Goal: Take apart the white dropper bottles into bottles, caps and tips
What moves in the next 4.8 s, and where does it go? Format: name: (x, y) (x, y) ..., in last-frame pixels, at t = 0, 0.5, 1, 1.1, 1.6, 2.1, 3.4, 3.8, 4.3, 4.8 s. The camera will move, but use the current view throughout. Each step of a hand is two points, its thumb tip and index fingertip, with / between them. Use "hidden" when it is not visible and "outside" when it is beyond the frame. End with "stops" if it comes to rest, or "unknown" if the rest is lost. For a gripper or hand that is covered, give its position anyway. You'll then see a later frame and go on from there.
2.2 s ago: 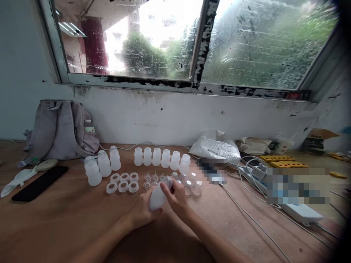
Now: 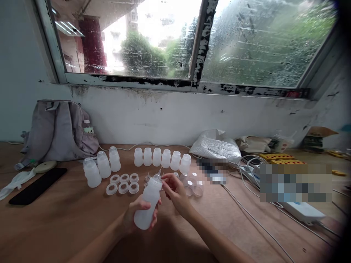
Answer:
frosted white bottle body: (146, 208) (151, 210) (151, 210) (151, 206) (154, 194) (135, 167) (128, 159) stops
white screw ring: (155, 184) (160, 189) (166, 181) (172, 178) (168, 182) (158, 202) (151, 207) (146, 210) (106, 211) (107, 204)
clear silicone tip: (158, 176) (164, 182) (171, 177) (175, 175) (171, 180) (160, 195) (153, 202) (150, 206) (149, 199) (148, 198)
left hand: (149, 203)/(160, 203) (156, 207)/(163, 206) (156, 209)/(163, 207) (156, 203)/(161, 201) (159, 206)/(155, 181) (137, 170)/(135, 162) (150, 206)/(152, 199) (150, 216)/(151, 203) (108, 213)/(106, 209) (110, 206)/(109, 196)
right hand: (164, 181)/(163, 181) (168, 176)/(169, 182) (175, 173)/(173, 175) (179, 171)/(177, 172) (175, 176)/(173, 175) (161, 194)/(160, 197) (155, 202)/(151, 200) (157, 205)/(151, 199) (151, 199)/(151, 191) (151, 199)/(151, 195)

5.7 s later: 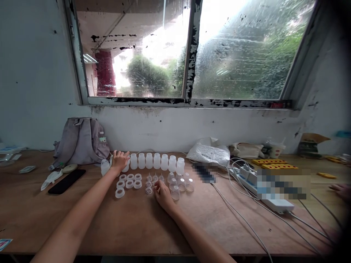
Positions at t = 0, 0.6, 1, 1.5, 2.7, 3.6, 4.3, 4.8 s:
frosted white bottle body: (126, 164) (150, 183) (152, 183) (159, 196) (152, 190) (149, 197) (151, 199) (136, 173)
white screw ring: (136, 164) (149, 172) (152, 175) (162, 180) (154, 182) (153, 180) (158, 182) (161, 175)
clear silicone tip: hidden (149, 167) (152, 170) hidden (155, 179) (154, 173) (160, 175) (164, 171)
clear dome cap: (136, 161) (149, 167) (152, 170) (164, 174) (186, 195) stops
left hand: (129, 157)/(130, 153) (149, 175)/(147, 167) (157, 184)/(154, 179) (162, 182)/(165, 186) (156, 191)/(153, 182) (155, 191)/(158, 187) (154, 184)/(160, 189) (139, 169)/(136, 164)
right hand: (156, 188)/(155, 187) (151, 194)/(150, 184) (160, 180)/(157, 173) (163, 172)/(159, 174) (152, 183)/(156, 178) (159, 169)/(159, 174) (162, 170)/(161, 174) (166, 167)/(164, 169)

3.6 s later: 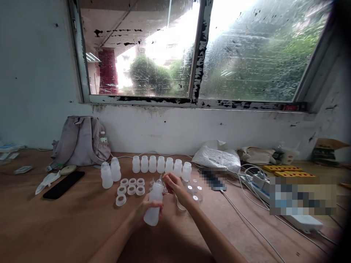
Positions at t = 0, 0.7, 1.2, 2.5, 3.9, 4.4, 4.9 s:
frosted white bottle body: (154, 208) (156, 210) (139, 178) (128, 167) stops
white screw ring: (158, 188) (164, 190) (168, 181) (158, 214) (145, 198) (133, 201) (132, 199)
clear silicone tip: (160, 180) (166, 183) (170, 178) (158, 208) (163, 197) (161, 197) (160, 197)
left hand: (162, 203)/(163, 196) (160, 193)/(166, 199) (142, 175)/(139, 169) (145, 186)/(151, 179) (147, 202)/(147, 199) (134, 205)/(134, 199) (133, 202)/(132, 197)
right hand: (166, 177)/(165, 181) (169, 177)/(168, 181) (173, 174)/(170, 176) (160, 217)/(156, 205) (165, 198)/(163, 195) stops

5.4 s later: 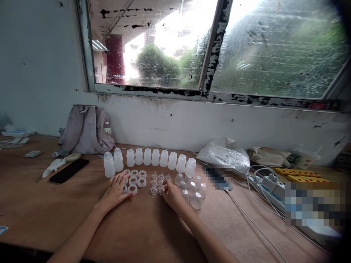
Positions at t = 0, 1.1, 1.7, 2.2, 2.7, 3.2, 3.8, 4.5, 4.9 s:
frosted white bottle body: (118, 161) (125, 152) (149, 173) (160, 207) (157, 193) (155, 191) (159, 195) (158, 200) (157, 188)
white screw ring: (117, 153) hidden (147, 163) (169, 192) (157, 176) (155, 175) (162, 180) (163, 179) (160, 178)
clear silicone tip: hidden hidden (146, 159) (172, 186) (157, 169) (155, 168) (164, 176) (165, 174) (163, 173)
clear dome cap: (117, 150) hidden (146, 160) (178, 170) (205, 176) (206, 200) stops
left hand: (132, 192)/(131, 175) (129, 146)/(124, 143) (158, 178)/(156, 172) (169, 207)/(174, 199) (163, 187)/(163, 187) (163, 185)/(161, 186) (167, 196)/(166, 187) (164, 196)/(168, 193) (163, 191)/(161, 182)
right hand: (164, 191)/(162, 186) (167, 182)/(164, 177) (160, 186)/(159, 173) (185, 166)/(177, 165) (203, 176)/(203, 170) (205, 195)/(207, 191) (155, 176)/(155, 178) (159, 178)/(160, 179) (161, 176)/(161, 177)

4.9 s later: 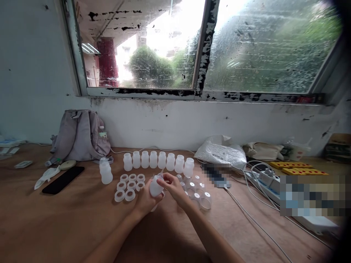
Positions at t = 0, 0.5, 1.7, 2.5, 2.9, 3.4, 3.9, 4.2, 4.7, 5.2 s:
frosted white bottle body: (155, 192) (158, 202) (153, 202) (119, 165) stops
white screw ring: (159, 181) (163, 184) (165, 179) (157, 188) (155, 204) (153, 202) (150, 196) (145, 197) (141, 198) (138, 196)
clear silicone tip: (161, 175) (166, 178) (168, 174) (160, 183) (156, 197) (154, 196) (152, 193) (164, 182) (168, 193) (167, 192)
left hand: (162, 194)/(159, 186) (167, 194)/(166, 188) (159, 190)/(165, 194) (122, 165)/(121, 155) (120, 166)/(120, 156) (145, 185)/(148, 179) (154, 204)/(154, 187) (147, 203)/(149, 194) (144, 204)/(140, 199) (142, 199)/(142, 191)
right hand: (159, 179)/(159, 180) (167, 173)/(167, 179) (172, 172)/(167, 170) (160, 181)/(157, 182) (155, 196)/(152, 198) (153, 200)/(153, 197) (156, 193)/(154, 194) (166, 187)/(162, 181) (171, 192)/(170, 193) (169, 192)/(168, 190)

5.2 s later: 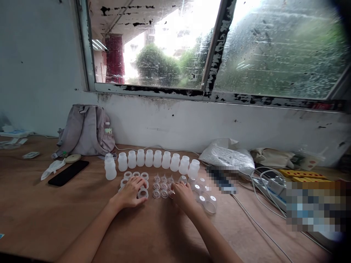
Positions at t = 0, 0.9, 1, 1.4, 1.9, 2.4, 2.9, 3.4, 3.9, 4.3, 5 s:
frosted white bottle body: (110, 169) (111, 166) (111, 166) (153, 189) (158, 203) (145, 191) (161, 185) (160, 188) (156, 191) (161, 194) (140, 169)
white screw ring: (109, 159) (111, 159) (111, 159) (164, 188) (168, 191) (151, 177) (168, 179) (169, 181) (162, 176) (167, 181) (174, 178)
clear silicone tip: hidden hidden (111, 154) (169, 187) (173, 188) (155, 171) (174, 177) (172, 179) (165, 171) (171, 177) (178, 175)
clear dome cap: (109, 156) (111, 155) (111, 155) (170, 187) (176, 188) (217, 171) (210, 181) (209, 189) stops
right hand: (174, 193)/(173, 191) (170, 182)/(168, 183) (168, 182)/(166, 183) (165, 183)/(166, 181) (177, 173)/(179, 187) (213, 171)/(216, 168) (209, 180)/(210, 177) (163, 178)/(169, 184) (169, 179)/(169, 173) (176, 172)/(176, 179) (181, 172)/(177, 173)

